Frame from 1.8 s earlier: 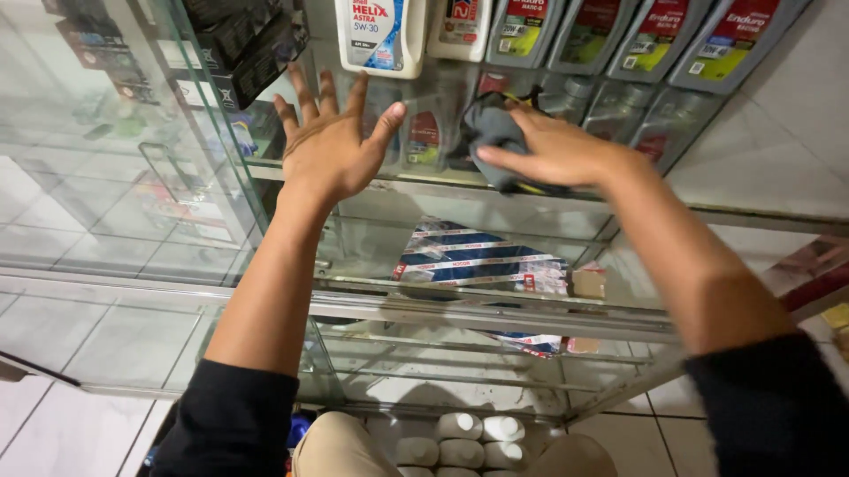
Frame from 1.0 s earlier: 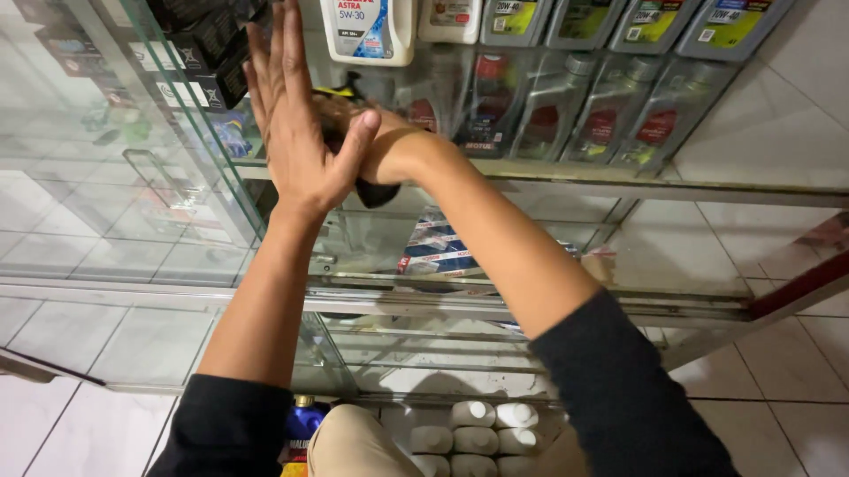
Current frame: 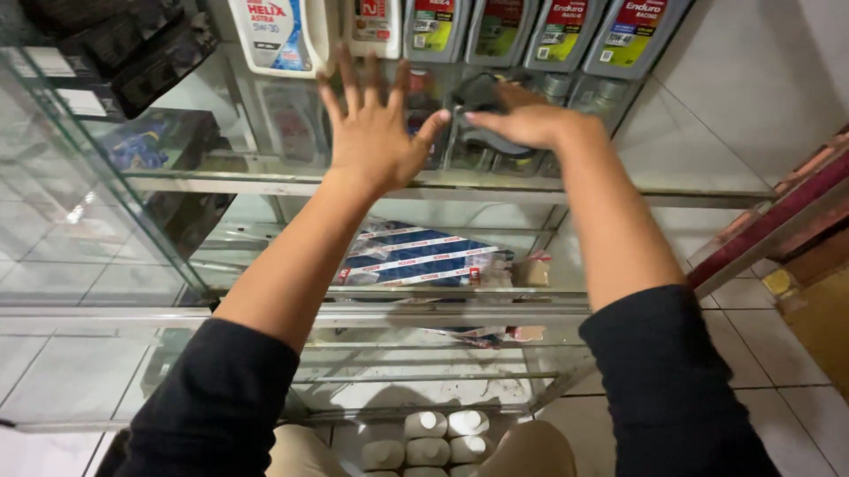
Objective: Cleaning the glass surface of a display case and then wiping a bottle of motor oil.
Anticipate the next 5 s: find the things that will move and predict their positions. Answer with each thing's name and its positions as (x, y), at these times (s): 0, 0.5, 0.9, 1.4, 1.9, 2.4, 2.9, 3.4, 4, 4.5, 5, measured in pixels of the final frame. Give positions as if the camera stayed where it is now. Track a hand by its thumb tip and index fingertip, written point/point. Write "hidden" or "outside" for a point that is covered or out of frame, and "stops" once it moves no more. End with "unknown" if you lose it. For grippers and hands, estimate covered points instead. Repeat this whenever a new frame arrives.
gray and yellow cleaning cloth: (491, 114) (639, 120) (679, 142) (564, 140) (460, 138) (677, 149) (683, 170) (448, 150) (547, 143) (392, 132) (404, 163)
left hand: (443, 110)/(396, 55) (449, 109)/(399, 65) (458, 115)/(413, 59) (462, 113)/(423, 59) (443, 123)/(401, 76) (452, 137)/(412, 74) (364, 100)/(321, 39) (357, 102)/(304, 48) (360, 126)/(322, 66) (348, 104)/(317, 58) (250, 75)/(210, 30)
right hand: (469, 117)/(491, 78) (613, 119)/(636, 102) (650, 138)/(676, 140) (526, 138)/(570, 138) (433, 145)/(471, 107) (644, 147)/(676, 141) (662, 167)/(691, 167) (434, 155)/(455, 129) (520, 152)/(534, 128) (360, 130)/(392, 108) (386, 171)/(406, 123)

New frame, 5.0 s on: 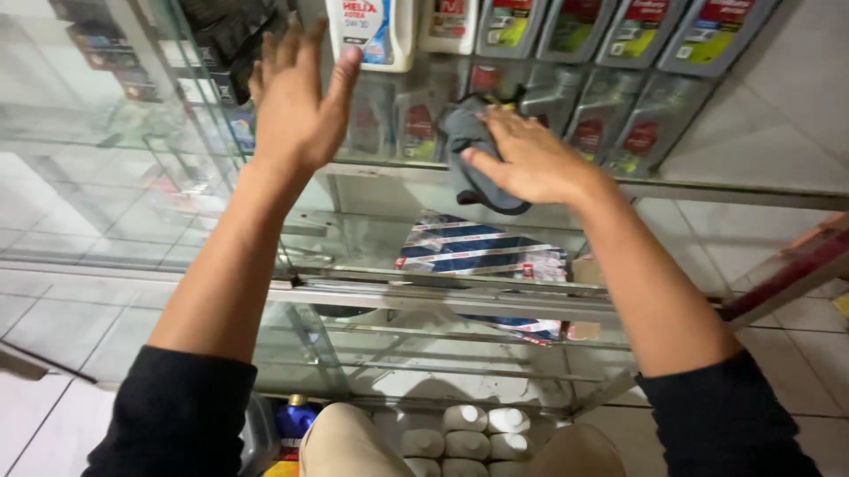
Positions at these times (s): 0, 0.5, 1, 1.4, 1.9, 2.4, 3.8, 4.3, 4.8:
gray and yellow cleaning cloth: (480, 152) (364, 127) (373, 149) (642, 130) (608, 110) (560, 96) (566, 145) (791, 180) (786, 167)
left hand: (356, 61)/(319, 20) (348, 85)/(293, 28) (357, 87)/(308, 32) (438, 100)/(381, 80) (505, 113)/(464, 73) (505, 131)/(458, 81) (512, 124)/(472, 88) (514, 130)/(473, 85) (522, 134)/(484, 86)
right hand: (465, 159)/(483, 114) (343, 137)/(347, 106) (359, 149)/(359, 112) (636, 126)/(635, 104) (580, 122)/(564, 102) (535, 100)/(552, 68) (576, 151)/(584, 113) (789, 173)/(802, 193) (792, 167)/(803, 174)

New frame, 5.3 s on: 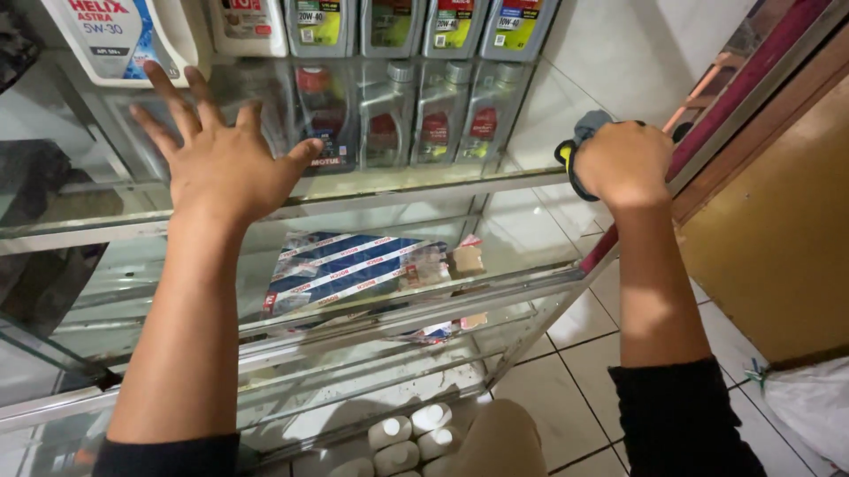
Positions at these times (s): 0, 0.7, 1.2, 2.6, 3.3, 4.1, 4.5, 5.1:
gray and yellow cleaning cloth: (589, 146) (587, 142) (468, 133) (444, 118) (17, 215) (442, 120) (288, 111) (413, 97)
left hand: (315, 147)/(252, 92) (319, 146)/(262, 104) (314, 147)/(267, 101) (20, 146)/outside outside (184, 137)/(123, 102) (200, 145)/(157, 123) (221, 172)/(175, 135)
right hand: (597, 152)/(604, 160) (590, 138)/(609, 149) (467, 136)/(484, 125) (425, 120)/(436, 115) (7, 267)/outside (444, 126)/(442, 114) (268, 134)/(276, 119) (392, 104)/(402, 94)

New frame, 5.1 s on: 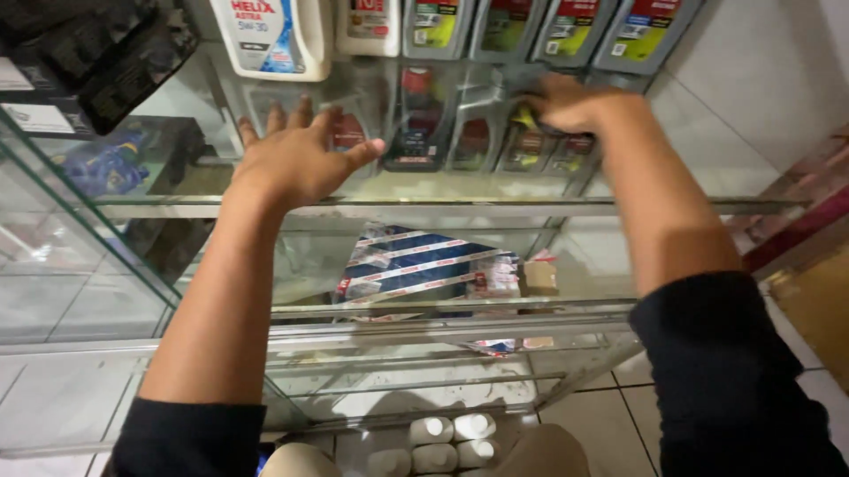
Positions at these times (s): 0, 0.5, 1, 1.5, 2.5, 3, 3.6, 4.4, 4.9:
gray and yellow cleaning cloth: (544, 101) (683, 136) (495, 155) (579, 140) (378, 157) (585, 127) (393, 135) (596, 111) (438, 176)
left hand: (381, 147)/(341, 109) (387, 143)/(344, 100) (389, 136)/(344, 91) (378, 134)/(331, 96) (351, 104)/(328, 97) (364, 109)/(338, 105) (360, 107)/(313, 83) (380, 119)/(341, 93) (266, 96)/(232, 73)
right hand: (524, 105)/(531, 96) (680, 139)/(698, 122) (490, 161)/(512, 121) (557, 135)/(570, 128) (363, 159)/(378, 107) (591, 127)/(585, 127) (395, 135)/(401, 101) (588, 124)/(598, 125) (442, 184)/(442, 133)

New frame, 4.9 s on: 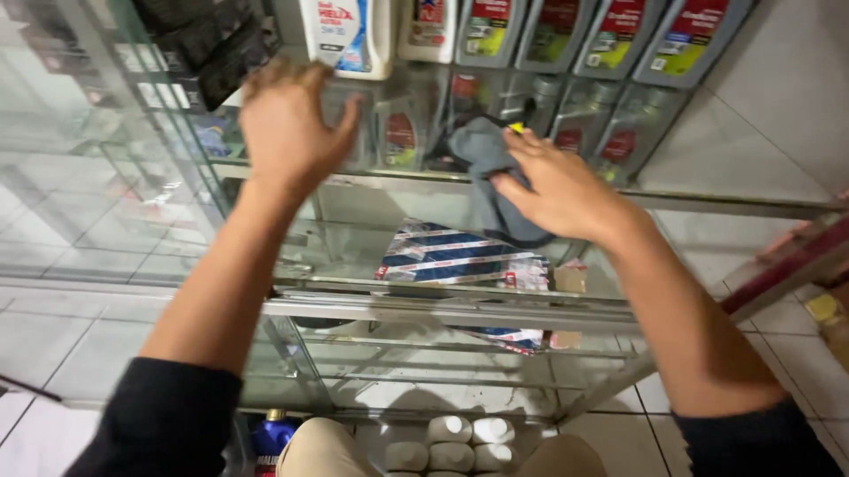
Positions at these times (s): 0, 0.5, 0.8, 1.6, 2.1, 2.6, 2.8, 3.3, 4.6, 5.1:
gray and yellow cleaning cloth: (497, 175) (365, 153) (306, 141) (456, 103) (342, 126) (574, 143) (659, 149) (485, 126) (628, 158) (604, 132)
left hand: (356, 94)/(329, 73) (255, 65)/(239, 32) (260, 64)/(234, 21) (322, 97)/(271, 66) (320, 100)/(279, 80) (338, 113)/(286, 63) (435, 121)/(393, 63) (473, 133)/(432, 88) (483, 129)/(440, 94) (467, 130)/(443, 99)
right hand: (502, 182)/(504, 137) (344, 151)/(370, 111) (284, 166)/(266, 108) (419, 112)/(471, 83) (321, 141)/(338, 94) (553, 141)/(590, 135) (624, 143)/(682, 138) (488, 135)/(485, 91) (628, 186)/(613, 178) (576, 129)/(604, 110)

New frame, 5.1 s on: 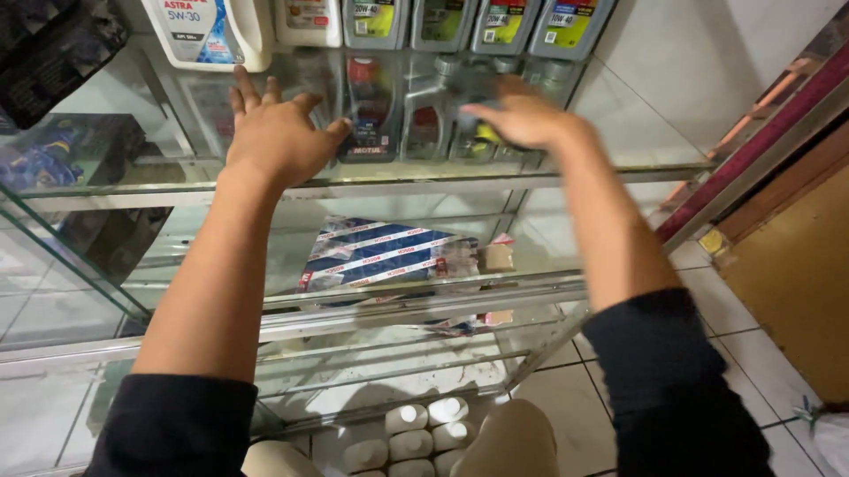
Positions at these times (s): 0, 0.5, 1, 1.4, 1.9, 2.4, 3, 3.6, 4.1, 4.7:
gray and yellow cleaning cloth: (494, 109) (615, 143) (407, 143) (618, 128) (492, 143) (521, 127) (197, 175) (102, 161) (379, 137) (321, 105)
left hand: (346, 123)/(317, 91) (352, 126)/(319, 89) (354, 127)/(325, 93) (355, 128)/(325, 94) (351, 105)/(305, 73) (118, 119)/(79, 95) (63, 116)/(39, 84) (89, 154)/(48, 107) (226, 103)/(164, 81) (231, 104)/(180, 83)
right hand: (465, 109)/(492, 86) (616, 151)/(630, 123) (404, 150)/(413, 107) (600, 127)/(624, 128) (491, 146)/(515, 129) (493, 131)/(523, 120) (183, 185)/(193, 126) (125, 197)/(102, 161) (358, 142)/(372, 94) (282, 118)/(333, 77)

